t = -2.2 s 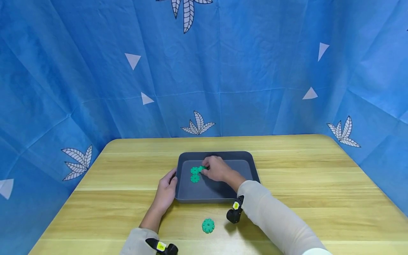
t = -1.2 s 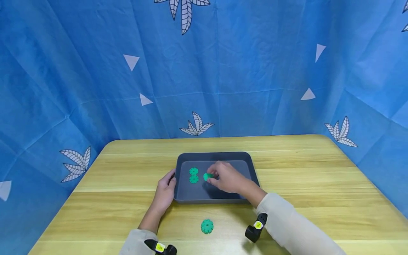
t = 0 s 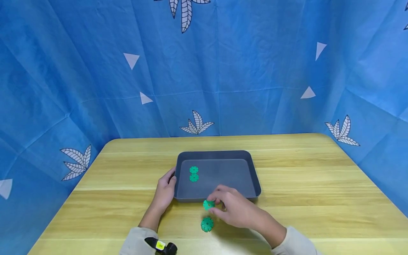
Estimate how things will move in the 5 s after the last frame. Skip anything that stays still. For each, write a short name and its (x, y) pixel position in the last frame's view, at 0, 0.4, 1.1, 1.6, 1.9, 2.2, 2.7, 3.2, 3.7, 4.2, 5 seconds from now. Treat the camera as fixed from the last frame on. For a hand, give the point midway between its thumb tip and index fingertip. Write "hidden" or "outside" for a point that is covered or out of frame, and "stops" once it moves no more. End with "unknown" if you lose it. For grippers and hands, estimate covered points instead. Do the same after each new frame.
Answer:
green flower-shaped plastic disc: (208, 205) (208, 213) (207, 222) stops
right hand: (210, 206) (210, 215) (208, 224) (208, 225) (207, 225) (207, 225) (208, 224) (205, 213) (205, 189) (204, 177) (197, 174)

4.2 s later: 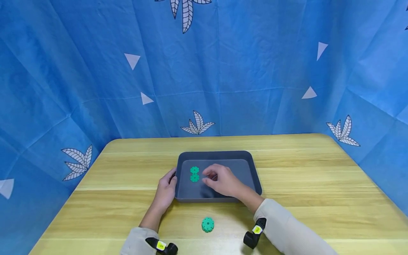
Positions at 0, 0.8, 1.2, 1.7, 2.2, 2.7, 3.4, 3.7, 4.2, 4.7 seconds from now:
green flower-shaped plastic disc: (195, 178) (195, 178) (195, 178) (194, 178) (194, 178) (195, 179) (198, 182) (200, 184) (204, 187) (209, 189)
right hand: (204, 177) (197, 174) (197, 175) (196, 176) (197, 176) (197, 177) (200, 180) (202, 183) (207, 187) (211, 189)

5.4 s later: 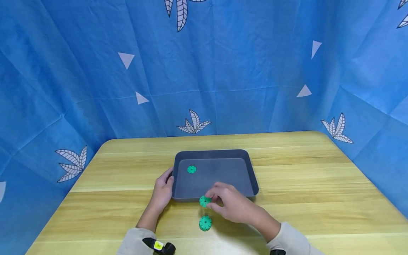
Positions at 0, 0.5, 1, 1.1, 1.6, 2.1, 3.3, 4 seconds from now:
green flower-shaped plastic disc: (205, 201) (203, 212) (205, 220) stops
right hand: (208, 202) (205, 213) (207, 221) (207, 221) (208, 222) (208, 223) (207, 224) (205, 215)

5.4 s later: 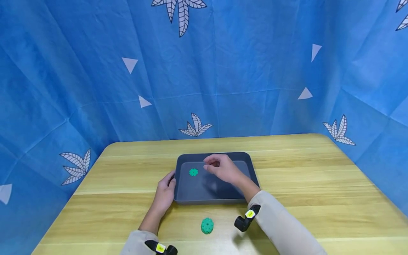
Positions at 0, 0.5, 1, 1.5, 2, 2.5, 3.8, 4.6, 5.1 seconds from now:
right hand: (206, 164) (204, 163) (200, 162) (197, 163) (197, 168) (196, 170) (195, 169) (196, 170) (199, 172)

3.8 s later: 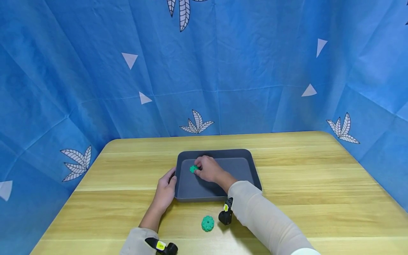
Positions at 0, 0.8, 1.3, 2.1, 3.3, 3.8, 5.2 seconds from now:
green flower-shaped plastic disc: (194, 169) (194, 169) (197, 172) (205, 178) (209, 192) (207, 208) (208, 221)
right hand: (196, 167) (197, 168) (200, 170) (207, 177) (211, 192) (209, 209) (210, 221)

